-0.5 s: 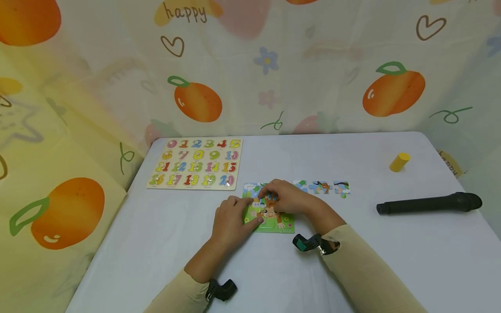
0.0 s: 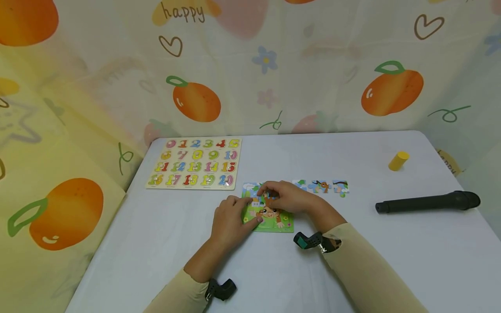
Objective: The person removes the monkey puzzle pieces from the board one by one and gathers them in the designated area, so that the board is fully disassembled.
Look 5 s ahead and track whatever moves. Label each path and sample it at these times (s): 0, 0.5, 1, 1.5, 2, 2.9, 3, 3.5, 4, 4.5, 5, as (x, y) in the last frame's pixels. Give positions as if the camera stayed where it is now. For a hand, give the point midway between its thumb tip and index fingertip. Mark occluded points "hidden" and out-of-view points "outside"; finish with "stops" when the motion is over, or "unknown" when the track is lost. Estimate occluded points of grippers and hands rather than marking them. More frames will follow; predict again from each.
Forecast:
jigsaw piece with monkey face: (268, 210) (268, 208) (270, 207) (282, 204) (300, 203) (322, 209) stops
left hand: (252, 209) (252, 208) (252, 208) (252, 209) (252, 208) (252, 208) (252, 208) (253, 208) (252, 208) (255, 207) (270, 205)
right hand: (258, 199) (258, 196) (262, 189) (276, 190) (294, 190) (317, 195) (317, 195) (317, 195) (318, 192) (318, 181) (290, 184)

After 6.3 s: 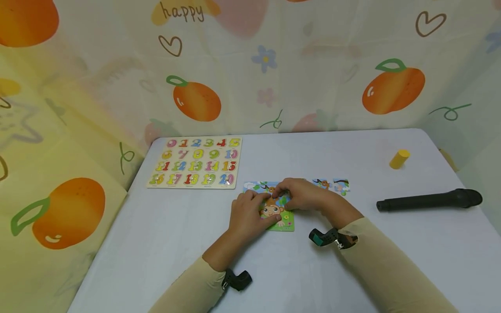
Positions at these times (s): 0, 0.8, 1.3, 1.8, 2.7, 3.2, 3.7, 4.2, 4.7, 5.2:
jigsaw piece with monkey ear and bush: (283, 203) (282, 206) (289, 205) (313, 204) (347, 204) stops
left hand: (270, 205) (270, 205) (270, 205) (271, 205) (271, 205) (271, 205) (271, 205) (267, 205) (245, 207) (242, 213)
right hand: (275, 203) (275, 199) (285, 194) (308, 194) (340, 197) (338, 199) (340, 199) (334, 190) (306, 199) (274, 200)

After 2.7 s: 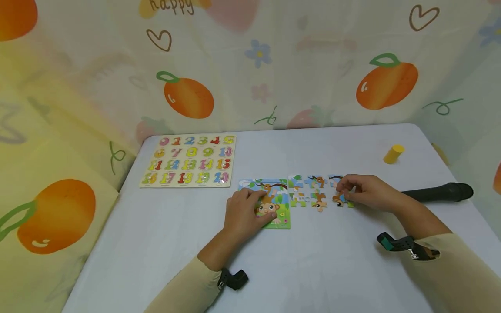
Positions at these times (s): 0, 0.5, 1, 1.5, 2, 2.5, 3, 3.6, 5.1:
left hand: (266, 203) (266, 203) (266, 203) (263, 203) (240, 205) (237, 212) stops
right hand: (335, 193) (334, 196) (335, 195) (329, 186) (301, 196) (269, 198) (244, 208) (247, 209) (243, 206)

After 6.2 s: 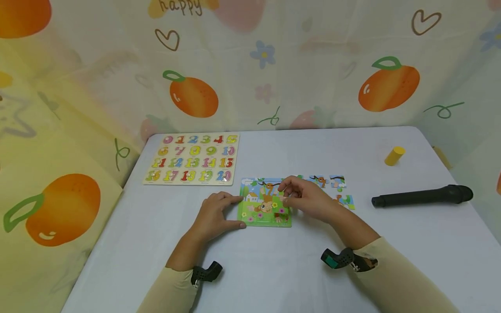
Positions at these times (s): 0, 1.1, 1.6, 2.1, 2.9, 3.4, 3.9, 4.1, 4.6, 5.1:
green corner jigsaw piece with yellow and pink flowers: (279, 207) (301, 221) stops
right hand: (276, 196) (296, 213) (297, 214) (298, 204) (265, 199) (255, 207) (259, 211) stops

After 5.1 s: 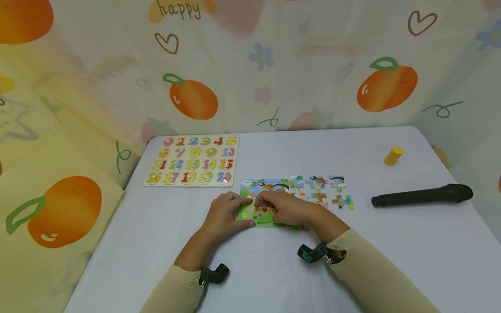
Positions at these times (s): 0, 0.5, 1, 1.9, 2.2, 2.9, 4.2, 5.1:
green edge jigsaw piece with pink flower: (265, 217) (264, 216) (265, 213) (289, 211) (308, 212) (328, 224) stops
left hand: (249, 211) (249, 212) (249, 212) (249, 212) (248, 212) (249, 212) (249, 212) (270, 211)
right hand: (262, 211) (258, 210) (257, 205) (282, 201) (297, 204) (318, 217) (315, 215) (297, 203)

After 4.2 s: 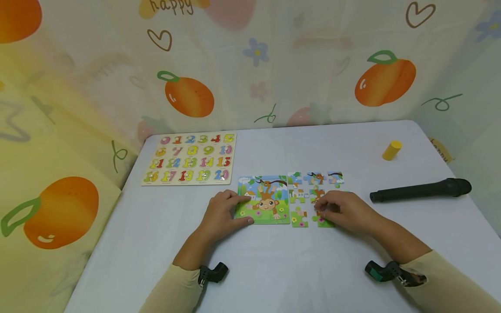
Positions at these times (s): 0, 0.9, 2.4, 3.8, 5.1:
green corner jigsaw piece with monkey paw: (280, 213) (280, 213) (282, 212) (287, 211) (338, 216)
left hand: (247, 209) (268, 209) stops
right hand: (313, 211) (295, 200) (271, 211) (283, 202) (332, 206)

